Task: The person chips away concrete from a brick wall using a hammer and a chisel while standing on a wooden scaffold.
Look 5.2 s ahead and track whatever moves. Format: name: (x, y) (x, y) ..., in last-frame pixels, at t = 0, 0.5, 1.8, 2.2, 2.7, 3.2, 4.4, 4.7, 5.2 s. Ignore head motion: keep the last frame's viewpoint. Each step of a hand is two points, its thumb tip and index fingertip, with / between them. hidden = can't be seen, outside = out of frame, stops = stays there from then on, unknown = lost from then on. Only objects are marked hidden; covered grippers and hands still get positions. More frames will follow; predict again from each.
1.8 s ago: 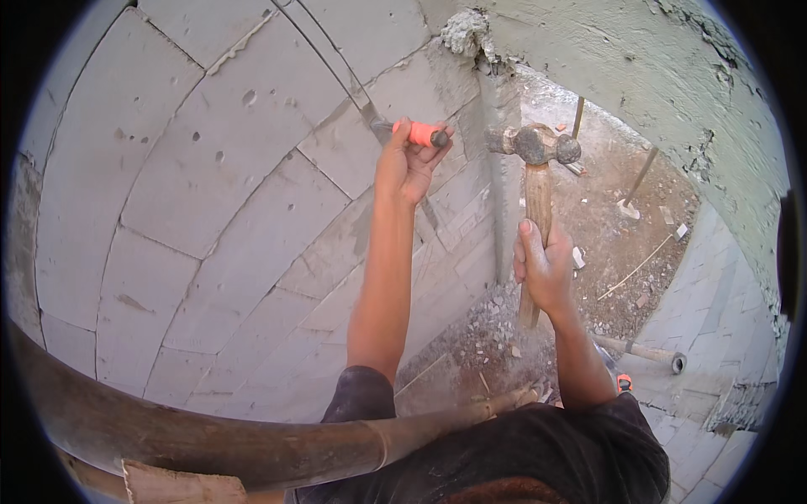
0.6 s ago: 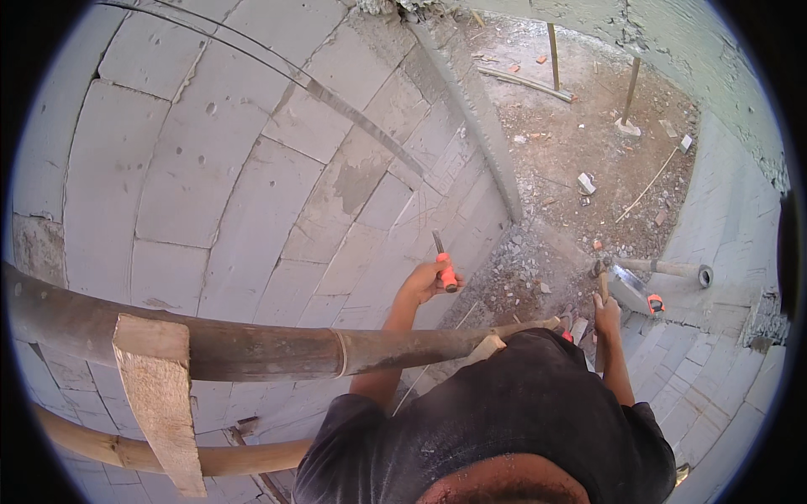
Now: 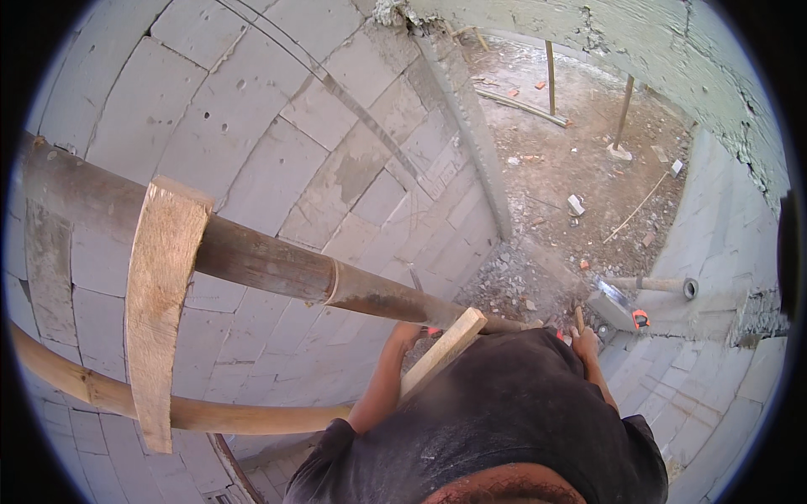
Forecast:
ball-peen hammer with wooden handle: (580, 323) (458, 233) (409, 309) (414, 311) (419, 309) (422, 306) (413, 308) stops
steel chisel with orange grip: (432, 331) (465, 252) (405, 140) (385, 108) (401, 73) (383, 114) (380, 131) (383, 126) (394, 145)
left hand: (427, 307)/(433, 308) (459, 246)/(467, 261) (396, 290)/(411, 286) (399, 290)/(418, 287) stops
right hand: (570, 329)/(577, 331) (471, 239)/(478, 240) (401, 141)/(407, 124) (381, 117)/(387, 106) (379, 80)/(390, 75) (383, 123)/(392, 115) (380, 142)/(392, 138) (376, 126)/(390, 125) (392, 149)/(404, 151)

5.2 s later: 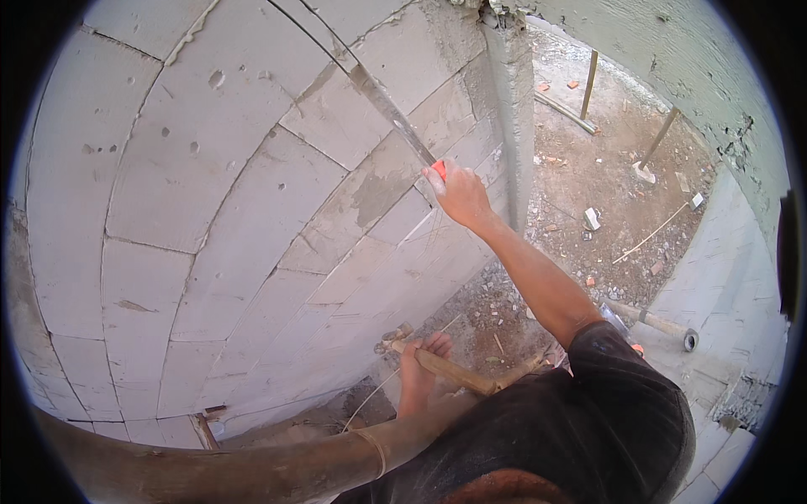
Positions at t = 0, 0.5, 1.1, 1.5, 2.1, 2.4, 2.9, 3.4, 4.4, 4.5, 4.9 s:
steel chisel with orange grip: (435, 168) (420, 147) (417, 125) (415, 123) (416, 125) (433, 137) (428, 145) (453, 177) (410, 172) (418, 153) (424, 153)
right hand: (432, 174)/(446, 176) (411, 160)/(428, 162) (407, 125)/(419, 125) (407, 130)/(422, 127) (404, 130)/(416, 134) (418, 136)/(429, 149) (416, 152)/(431, 153) (444, 165)/(458, 168) (403, 179)/(414, 176) (404, 164)/(412, 159) (414, 159)/(423, 158)

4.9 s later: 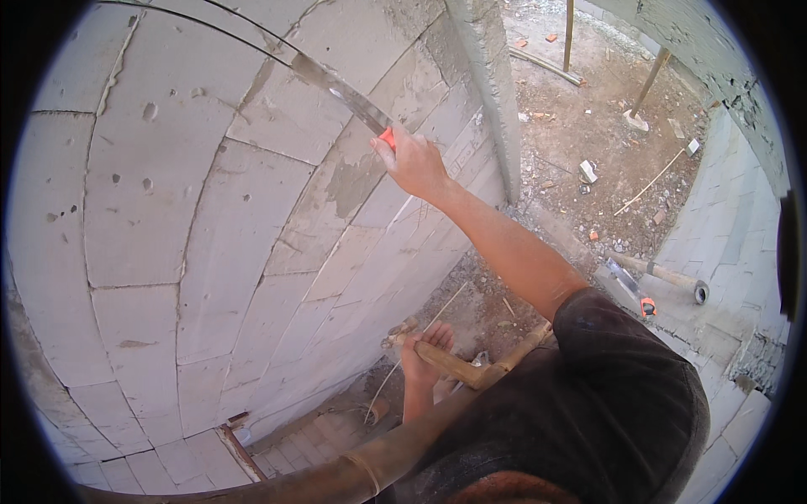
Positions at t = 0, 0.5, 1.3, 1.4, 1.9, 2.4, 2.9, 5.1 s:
ball-peen hammer with wooden handle: (429, 353) (427, 355) (431, 350) (427, 354) (427, 350) (426, 352) (429, 341) (646, 408)
steel chisel with orange grip: (386, 136) (402, 135) (420, 144) (425, 164) (433, 178) (436, 167) (497, 232) (638, 402)
right hand: (375, 145)/(387, 141) (395, 137)/(415, 134) (416, 150)/(430, 147) (416, 166)/(430, 160) (429, 180)/(442, 178) (429, 174)/(443, 177) (485, 235)/(500, 249) (633, 411)/(631, 399)

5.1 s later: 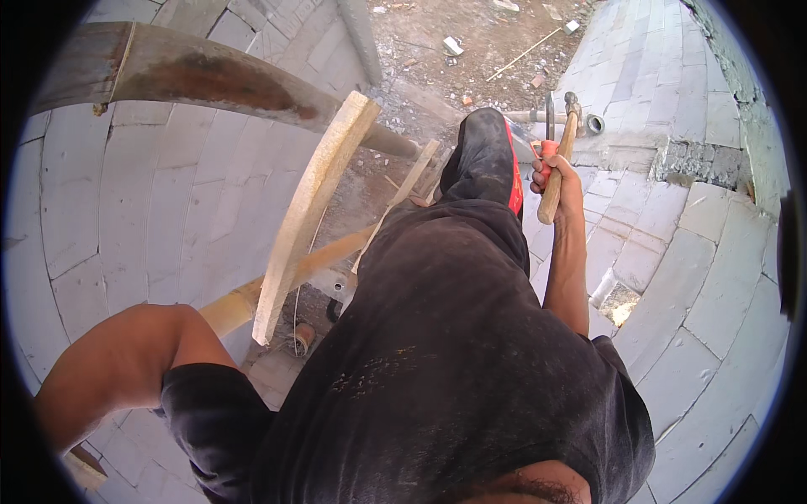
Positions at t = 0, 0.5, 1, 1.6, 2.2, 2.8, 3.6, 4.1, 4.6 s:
ball-peen hammer with wooden handle: (564, 151) (544, 89) (468, 73) (474, 148) outside hidden hidden hidden hidden
steel chisel with orange grip: (549, 146) (522, 93) (453, 87) (423, 51) outside hidden hidden hidden hidden
right hand: (548, 155)/(539, 150) (520, 112)/(513, 99) (457, 105)/(456, 101) (459, 162)/(462, 158) outside unknown

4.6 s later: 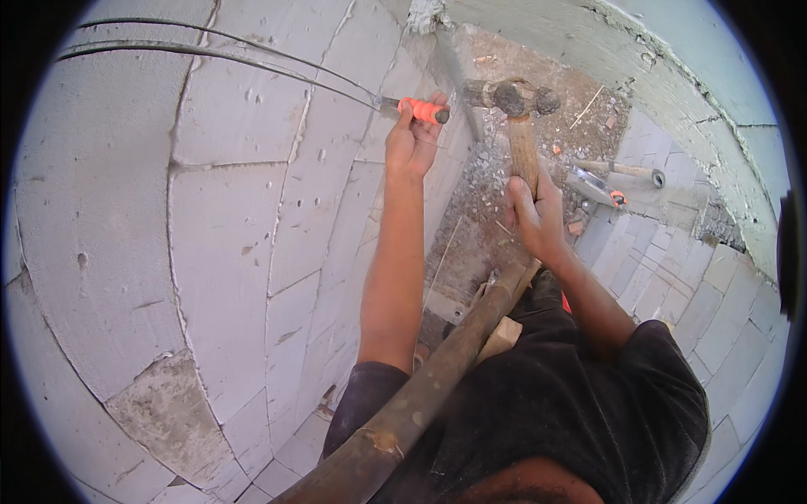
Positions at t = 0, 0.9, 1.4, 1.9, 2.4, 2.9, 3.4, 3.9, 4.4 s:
ball-peen hammer with wooden handle: (523, 151) (501, 146) (542, 149) (533, 144) (507, 147) (560, 157) (483, 127) (502, 140) (478, 133)
steel chisel with orange grip: (412, 108) (407, 110) (415, 109) (414, 95) (413, 110) (410, 102) (395, 96) (399, 96) (400, 124)
left hand: (401, 104)/(416, 98) (395, 106)/(410, 101) (407, 105)/(422, 99) (397, 93)/(413, 88) (401, 107)/(418, 102) (400, 99)/(416, 91) (380, 98)/(395, 88) (384, 96)/(398, 89) (392, 116)/(405, 111)
right hand: (510, 179)/(509, 175) (485, 164)/(485, 158) (522, 166)/(516, 177) (509, 155)/(501, 160) (494, 168)/(492, 177) (528, 168)/(512, 171) (482, 156)/(487, 170) (484, 152)/(483, 161) (469, 154)/(476, 155)

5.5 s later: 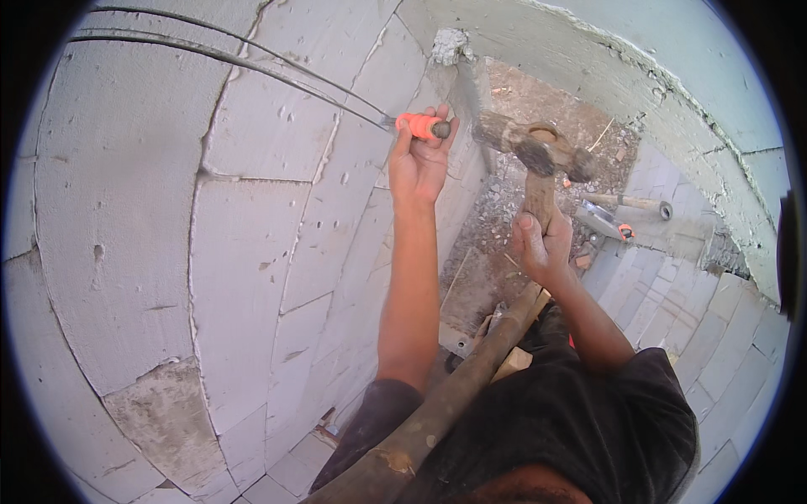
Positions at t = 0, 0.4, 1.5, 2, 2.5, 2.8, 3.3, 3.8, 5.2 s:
ball-peen hammer with wooden handle: (540, 195) (540, 194) (493, 163) (501, 166) (540, 169) (552, 180) (584, 199) (570, 214) (536, 172)
steel chisel with orange grip: (412, 125) (412, 125) (416, 122) (405, 123) (452, 163) (421, 138) (421, 125) (412, 115) (420, 133)
left hand: (401, 121)/(416, 114) (400, 120)/(415, 113) (403, 117)/(415, 114) (392, 118)/(408, 109) (445, 156)/(458, 153) (412, 135)/(430, 129) (406, 120)/(429, 113) (395, 112)/(415, 104) (409, 129)/(425, 122)
right hand: (516, 213)/(514, 205) (506, 209)/(510, 191) (486, 177)/(491, 173) (476, 176)/(488, 165) (529, 190)/(532, 184) (543, 202)/(540, 201) (559, 221)/(551, 207) (523, 215)/(518, 199) (520, 196)/(519, 178)

